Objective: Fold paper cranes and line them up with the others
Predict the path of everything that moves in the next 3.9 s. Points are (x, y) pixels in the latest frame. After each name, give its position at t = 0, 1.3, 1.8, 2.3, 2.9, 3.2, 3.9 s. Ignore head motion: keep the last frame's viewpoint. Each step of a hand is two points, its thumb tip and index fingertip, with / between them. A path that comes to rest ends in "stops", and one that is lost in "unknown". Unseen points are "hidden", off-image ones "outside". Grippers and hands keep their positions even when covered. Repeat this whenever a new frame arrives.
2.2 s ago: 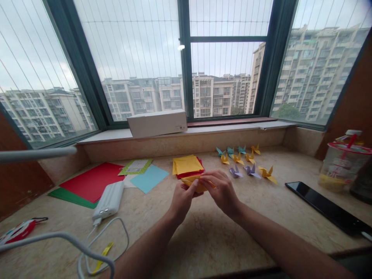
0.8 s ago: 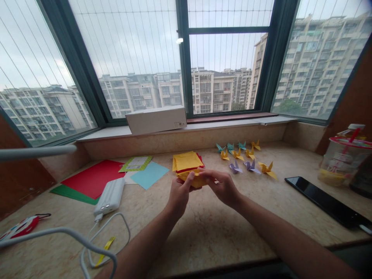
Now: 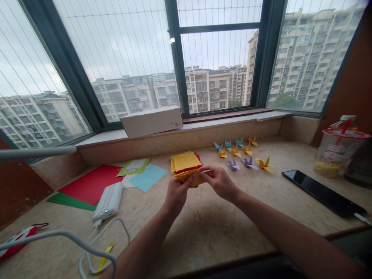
left hand: (196, 175)/(197, 172) (200, 179)/(199, 169) (198, 177)/(200, 170) (200, 179)/(201, 177) (199, 178)/(201, 176) (197, 177)/(199, 174) (194, 176)/(185, 161)
right hand: (199, 175)/(197, 173) (199, 178)/(197, 177) (199, 178)/(194, 174) (199, 177)/(197, 173) (200, 180)/(196, 179) (197, 184)/(190, 180) (204, 177)/(194, 172)

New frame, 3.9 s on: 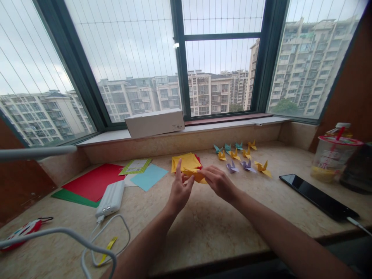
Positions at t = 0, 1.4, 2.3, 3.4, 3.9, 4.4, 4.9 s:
left hand: (194, 175)/(186, 161) (192, 172)/(189, 169) (198, 176)/(195, 168) (196, 175)/(195, 172) (191, 172)/(192, 170) (193, 173)/(194, 172) (192, 172)/(192, 170)
right hand: (204, 177)/(195, 172) (207, 167)/(206, 159) (200, 175)/(200, 177) (198, 180)/(194, 178) (200, 179)/(194, 176) (199, 178)/(194, 177) (195, 188)/(190, 177)

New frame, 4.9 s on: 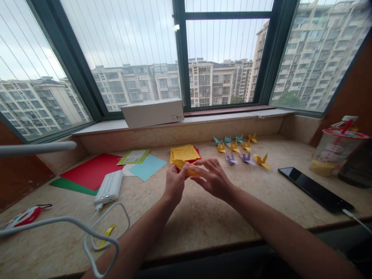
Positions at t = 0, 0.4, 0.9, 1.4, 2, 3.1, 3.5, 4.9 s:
left hand: (190, 163)/(190, 161) (190, 164)/(189, 161) (189, 162)/(191, 160) (196, 168)/(196, 161) (195, 167)/(196, 161) (196, 168)/(198, 165) (195, 167)/(198, 165) (197, 169)/(196, 163)
right hand: (193, 179)/(188, 169) (193, 175)/(189, 173) (193, 175)/(190, 172) (195, 169)/(196, 170) (197, 170)/(192, 166) (196, 172)/(194, 170) (198, 168)/(195, 164) (197, 169)/(195, 166)

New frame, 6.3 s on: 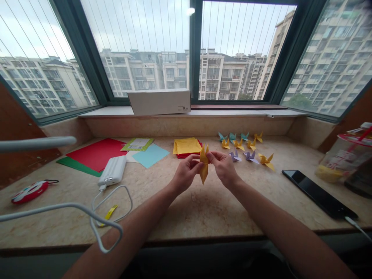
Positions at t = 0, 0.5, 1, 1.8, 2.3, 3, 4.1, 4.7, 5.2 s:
yellow origami paper crane: (204, 164) (206, 161) (200, 163) (204, 163) (200, 164) (201, 166) (200, 161) (201, 157) (202, 166)
left hand: (205, 164)/(204, 159) (205, 167)/(209, 163) (198, 159)/(201, 157) (203, 163)/(203, 160) (201, 161)/(200, 163) (203, 161)/(199, 156) (195, 154)/(201, 160) (202, 161)/(197, 153) (202, 161)/(199, 160)
right hand: (207, 154)/(204, 157) (209, 152)/(208, 151) (205, 161)/(201, 155) (206, 158)/(204, 159) (203, 161)/(201, 161) (203, 159)/(203, 158) (204, 161)/(201, 160) (202, 159)/(203, 151) (204, 162)/(200, 161)

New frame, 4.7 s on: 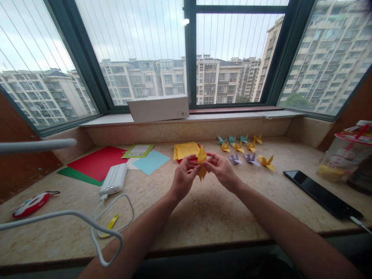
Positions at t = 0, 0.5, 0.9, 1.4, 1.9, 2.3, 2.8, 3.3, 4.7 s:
yellow origami paper crane: (202, 162) (203, 171) (201, 170) (203, 170) (202, 171) (203, 159) stops
left hand: (203, 166)/(197, 158) (202, 166)/(200, 165) (200, 164)/(199, 162) (204, 167)/(202, 165) (201, 164)/(201, 164) (201, 165)/(202, 163) (198, 163)/(195, 160) (202, 167)/(200, 159) (199, 164)/(198, 155)
right hand: (203, 164)/(203, 156) (205, 166)/(201, 166) (204, 168)/(202, 163) (202, 165)/(201, 163) (202, 164)/(201, 163) (208, 157)/(204, 163) (202, 166)/(199, 166) (202, 166)/(200, 164) (204, 164)/(205, 158)

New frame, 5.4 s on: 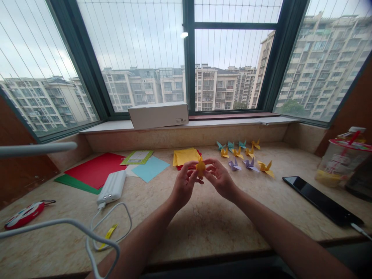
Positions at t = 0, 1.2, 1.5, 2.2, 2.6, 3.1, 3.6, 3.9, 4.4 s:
left hand: (199, 172)/(198, 165) (200, 172)/(199, 170) (199, 172)/(201, 172) (201, 171)/(199, 168) (200, 171)/(198, 171) (199, 172)/(198, 171) (200, 173)/(201, 170) (204, 176)/(201, 172) (200, 173)/(197, 175)
right hand: (204, 172)/(204, 164) (205, 173)/(206, 169) (206, 173)/(204, 175) (204, 173)/(203, 166) (207, 169)/(201, 170) (207, 170)/(202, 171) (208, 167)/(205, 168) (208, 167)/(205, 167) (204, 171)/(204, 170)

